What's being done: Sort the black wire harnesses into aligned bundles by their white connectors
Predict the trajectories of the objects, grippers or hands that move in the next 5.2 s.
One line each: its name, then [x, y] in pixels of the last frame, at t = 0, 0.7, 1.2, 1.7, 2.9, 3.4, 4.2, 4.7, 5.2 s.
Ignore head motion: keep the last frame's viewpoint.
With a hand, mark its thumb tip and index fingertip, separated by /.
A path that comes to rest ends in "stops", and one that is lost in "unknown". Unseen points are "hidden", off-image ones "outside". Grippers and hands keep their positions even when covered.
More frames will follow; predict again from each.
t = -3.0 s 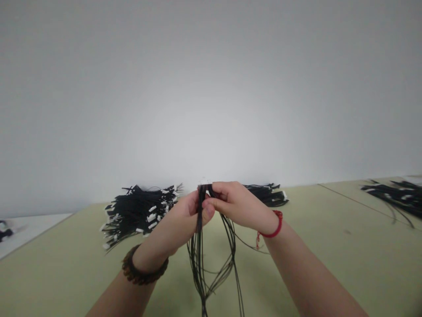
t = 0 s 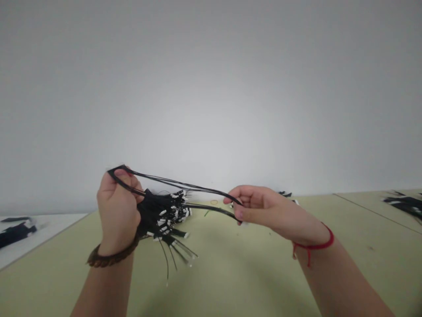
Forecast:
black wire harness with white connectors: [155, 189] [171, 201] [175, 229] [193, 232] [226, 228] outside [237, 307] outside [231, 305]
right hand: [231, 215]/[226, 206] [252, 253]/[249, 246] [218, 269]/[227, 282] [229, 200]/[225, 201] [223, 195]/[225, 205] [221, 274]/[224, 283] [218, 278]/[222, 287] [217, 278]/[223, 287] [216, 284]/[222, 291]

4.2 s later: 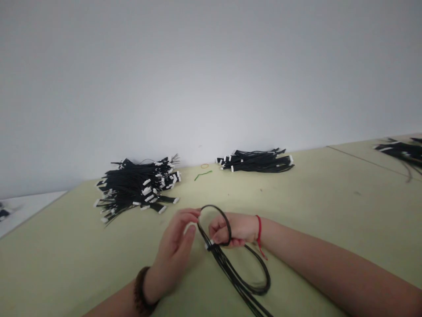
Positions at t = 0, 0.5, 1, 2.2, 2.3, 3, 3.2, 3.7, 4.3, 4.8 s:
black wire harness with white connectors: [228, 262] [230, 275] [222, 264] [213, 257] [213, 257] [210, 264] [209, 261] [213, 256] [213, 255] [215, 236]
left hand: [192, 228]/[200, 224] [216, 270]/[208, 257] [208, 237]/[206, 258] [208, 232]/[208, 244] [207, 230]/[208, 245] [209, 233]/[205, 246] [210, 238]/[206, 248] [204, 227]/[204, 240] [189, 251]/[199, 230] [185, 234]/[186, 205]
right hand: [208, 241]/[213, 247] [207, 240]/[213, 247] [207, 247]/[213, 251] [204, 250]/[202, 241] [203, 246]/[204, 239] [202, 249]/[208, 240] [198, 243]/[209, 239] [200, 225]/[198, 236] [194, 232]/[197, 253] [202, 218]/[199, 238]

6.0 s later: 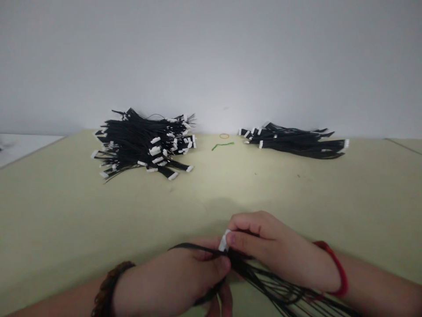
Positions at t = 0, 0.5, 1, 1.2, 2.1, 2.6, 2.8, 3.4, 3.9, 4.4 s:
black wire harness with white connectors: [237, 262] [235, 263] [235, 265] [235, 266] [237, 249] [230, 255] [229, 259] [229, 254] [236, 259] [233, 262]
left hand: [234, 256]/[241, 277] [228, 246]/[226, 267] [231, 240]/[231, 254] [232, 240]/[229, 252] [224, 234]/[223, 241] [227, 237]/[222, 247] [232, 233]/[222, 248] [229, 229]/[220, 244] [221, 237]/[221, 241] [231, 239]/[225, 247]
right hand: [223, 237]/[231, 255] [229, 231]/[237, 244] [225, 233]/[230, 246] [232, 242]/[234, 248] [315, 284]/[303, 299] [251, 253]/[254, 275] [242, 253]/[252, 280] [240, 242]/[247, 263] [287, 158]/[264, 181] [258, 238]/[260, 254]

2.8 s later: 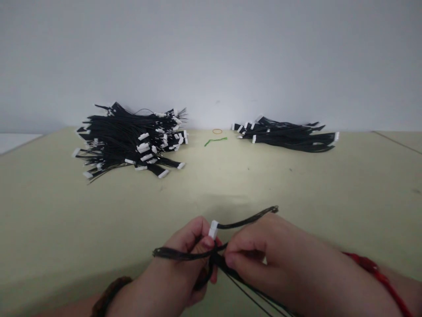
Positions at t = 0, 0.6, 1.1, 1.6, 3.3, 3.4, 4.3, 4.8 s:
black wire harness with white connectors: [221, 258] [220, 252] [227, 258] [224, 261] [224, 245] [220, 253] [230, 257] [226, 257]
left hand: [223, 230]/[214, 247] [220, 227]/[211, 243] [213, 235]/[213, 239] [221, 237]/[216, 246] [216, 223]/[208, 236] [217, 226]/[211, 241] [218, 231]/[215, 242] [219, 231]/[213, 244]
right hand: [234, 251]/[245, 279] [232, 240]/[240, 262] [279, 147]/[255, 174] [250, 235]/[252, 251] [294, 282]/[277, 295] [273, 272]/[255, 285] [331, 227]/outside [280, 216]/[338, 253]

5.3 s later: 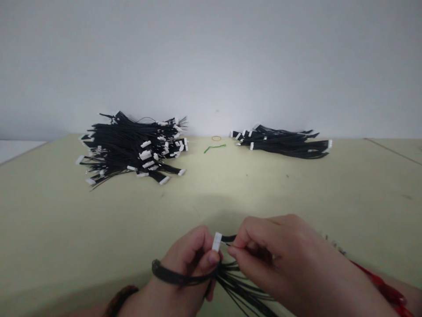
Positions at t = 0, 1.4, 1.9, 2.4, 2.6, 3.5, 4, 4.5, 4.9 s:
black wire harness with white connectors: [224, 270] [223, 266] [223, 266] [232, 260] [233, 261] [225, 268] [225, 272] [224, 255] [222, 252]
left hand: [226, 247]/[215, 268] [219, 241]/[214, 263] [220, 237]/[215, 258] [221, 235]/[214, 246] [222, 235]/[215, 246] [218, 242]/[215, 263] [224, 246]/[215, 266] [215, 229]/[210, 249] [213, 228]/[208, 247]

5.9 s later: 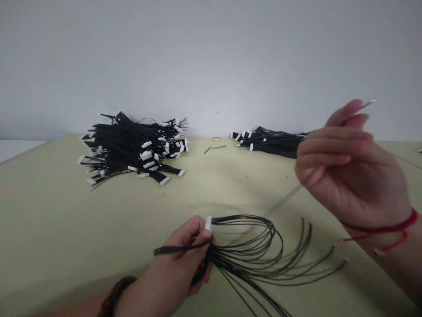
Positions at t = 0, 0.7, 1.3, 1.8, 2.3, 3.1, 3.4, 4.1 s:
black wire harness with white connectors: [229, 255] [221, 265] [221, 270] [227, 265] [221, 244] [220, 262] [221, 256] [230, 259]
left hand: [218, 234]/[210, 244] [218, 238]/[212, 257] [219, 247]/[211, 271] [219, 243]/[215, 260] unknown
right hand: [328, 127]/[306, 148] [243, 246]/[252, 263] [241, 250]/[251, 269] [231, 236]/[233, 213] [265, 260]/[271, 269] [244, 279]/[249, 300] [241, 266]/[246, 283] [297, 209]/[293, 217]

